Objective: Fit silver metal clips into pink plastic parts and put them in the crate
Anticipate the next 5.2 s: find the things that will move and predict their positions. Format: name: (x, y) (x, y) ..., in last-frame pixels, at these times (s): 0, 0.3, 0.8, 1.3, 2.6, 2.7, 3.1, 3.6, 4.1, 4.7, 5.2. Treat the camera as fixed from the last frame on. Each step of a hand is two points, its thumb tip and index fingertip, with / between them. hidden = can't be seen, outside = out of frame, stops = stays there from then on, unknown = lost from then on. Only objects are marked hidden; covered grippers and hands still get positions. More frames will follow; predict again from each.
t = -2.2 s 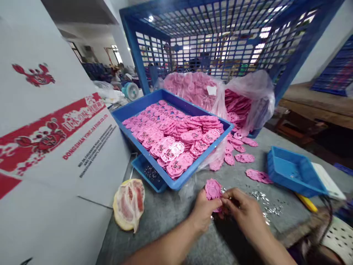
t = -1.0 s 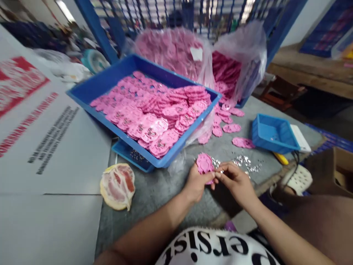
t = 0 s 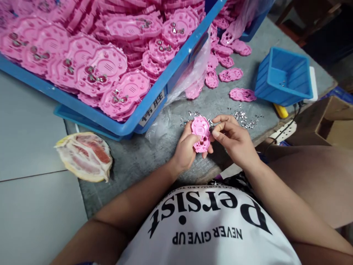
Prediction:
pink plastic part: (201, 134) (203, 136) (205, 137) (207, 137) (205, 135) (205, 134) (190, 123) (181, 116) (181, 116) (192, 121) (196, 124)
silver metal clip: (212, 131) (209, 138) (208, 139) (210, 139) (207, 137) (207, 140) hidden hidden hidden hidden hidden
silver metal clip: hidden hidden hidden hidden hidden hidden hidden hidden (194, 140) (211, 127) (207, 133)
left hand: (204, 137)/(203, 125) (205, 138)/(208, 124) (207, 138)/(212, 125) (209, 136)/(214, 129) (211, 145)/(210, 128) (212, 145)/(210, 126) (199, 127)/(194, 116) (188, 115)/(183, 107) (190, 115)/(184, 109) (207, 129)/(196, 119) (213, 132)/(199, 124)
right hand: (212, 131)/(213, 137) (208, 136)/(210, 142) (206, 138)/(209, 142) (208, 137)/(212, 142) (209, 136)/(208, 137) (214, 133)/(211, 134) (223, 124)/(221, 124) (203, 142)/(201, 145) (197, 139)/(195, 143) (211, 127)/(211, 129) (206, 132)/(210, 137)

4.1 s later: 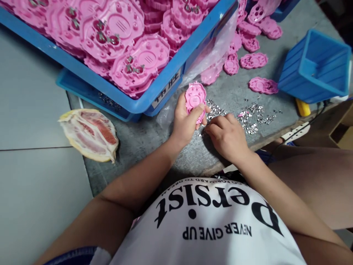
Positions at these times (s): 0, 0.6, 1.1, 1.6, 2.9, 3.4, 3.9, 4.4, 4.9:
pink plastic part: (196, 102) (208, 108) (212, 112) (213, 115) (218, 119) (215, 115) (192, 97) (193, 100) (210, 111)
silver metal clip: (205, 130) (227, 117) (223, 122) (225, 122) (220, 126) hidden hidden hidden hidden
silver metal clip: hidden hidden hidden hidden hidden hidden (206, 134) (211, 128) (223, 123)
left hand: (207, 101)/(199, 94) (223, 118)/(211, 106) (231, 122)/(215, 112) (224, 111)/(216, 111) (214, 107)/(224, 107) (227, 124)/(219, 109) (205, 105)/(195, 86) (205, 109)/(197, 93) (225, 123)/(214, 109)
right hand: (208, 129)/(205, 133) (227, 117)/(227, 120) (223, 121)/(225, 127) (224, 120)/(228, 128) (221, 122)/(225, 131) (233, 116)/(234, 115) (209, 134)/(207, 136) (212, 129)/(209, 132) (224, 123)/(228, 127)

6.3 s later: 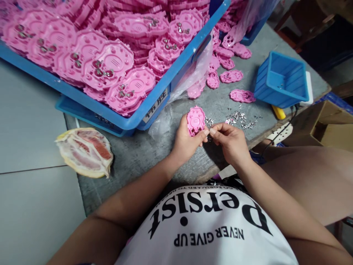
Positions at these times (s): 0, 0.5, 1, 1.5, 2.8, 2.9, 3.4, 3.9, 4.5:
pink plastic part: (196, 121) (203, 124) (203, 127) (204, 128) (171, 111) (171, 111) (170, 116) (178, 114) (189, 120)
pile of silver metal clips: (231, 119) (231, 119) (231, 119) (231, 119) (231, 119) (220, 123) (224, 124) (231, 117) (231, 117)
left hand: (211, 129)/(200, 117) (211, 134)/(208, 110) (215, 140)/(207, 118) (216, 141)/(209, 119) (179, 117)/(168, 98) (180, 117)/(168, 98) (177, 120)/(162, 101) (184, 118)/(173, 102) (196, 122)/(190, 113)
right hand: (207, 130)/(212, 134) (213, 128)/(214, 132) (210, 128)/(214, 135) (210, 128)/(212, 134) (188, 147)/(183, 135) (194, 139)/(190, 127) (181, 115)/(175, 114) (224, 112)/(219, 108) (228, 110)/(223, 109)

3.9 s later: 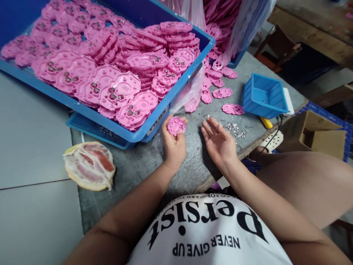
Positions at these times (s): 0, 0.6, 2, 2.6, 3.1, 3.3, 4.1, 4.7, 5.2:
pink plastic part: (176, 127) (187, 132) (194, 137) (189, 135) (189, 135) (189, 135) (193, 137) (191, 137) (189, 137)
left hand: (182, 130)/(172, 117) (193, 133)/(187, 125) (195, 133)/(196, 131) (192, 129)/(190, 129) (195, 132)/(191, 130) (195, 132)/(191, 129) (200, 135)/(196, 132) (204, 136)/(194, 132) (198, 133)/(191, 132)
right hand: (217, 124)/(213, 121) (220, 122)/(216, 121) (210, 138)/(214, 137) (209, 125)/(208, 118) (212, 120)/(209, 119) (207, 118)/(205, 119) (210, 130)/(209, 131) (201, 138)/(199, 137) (215, 131)/(210, 130)

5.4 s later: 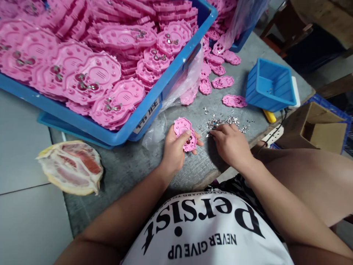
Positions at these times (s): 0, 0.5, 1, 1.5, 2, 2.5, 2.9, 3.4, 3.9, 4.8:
pink plastic part: (185, 134) (180, 132) (176, 132) (183, 133) (185, 131) (187, 131) (191, 130) (192, 129) (191, 131) (197, 114)
left hand: (193, 130)/(187, 128) (187, 127)/(182, 126) (183, 126)/(178, 127) (189, 129)/(185, 126) (200, 137)/(187, 128) (191, 127)/(189, 126) (176, 128)/(192, 112) (176, 124)/(188, 112) (203, 139)/(192, 125) (178, 128)/(189, 116)
right hand: (214, 137)/(209, 134) (216, 143)/(209, 143) (205, 136)/(202, 135) (203, 133)/(202, 134) (198, 138)/(199, 139) (199, 133)/(203, 139) (199, 133)/(201, 139) (200, 133)/(201, 139) (205, 131)/(205, 129) (196, 124)/(196, 109)

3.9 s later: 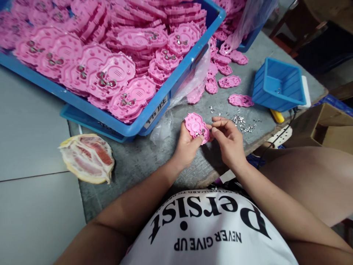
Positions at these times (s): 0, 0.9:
pink plastic part: (197, 128) (203, 112)
left hand: (208, 136)/(198, 122) (186, 124)/(195, 113)
right hand: (211, 129)/(210, 127) (202, 121)/(203, 108)

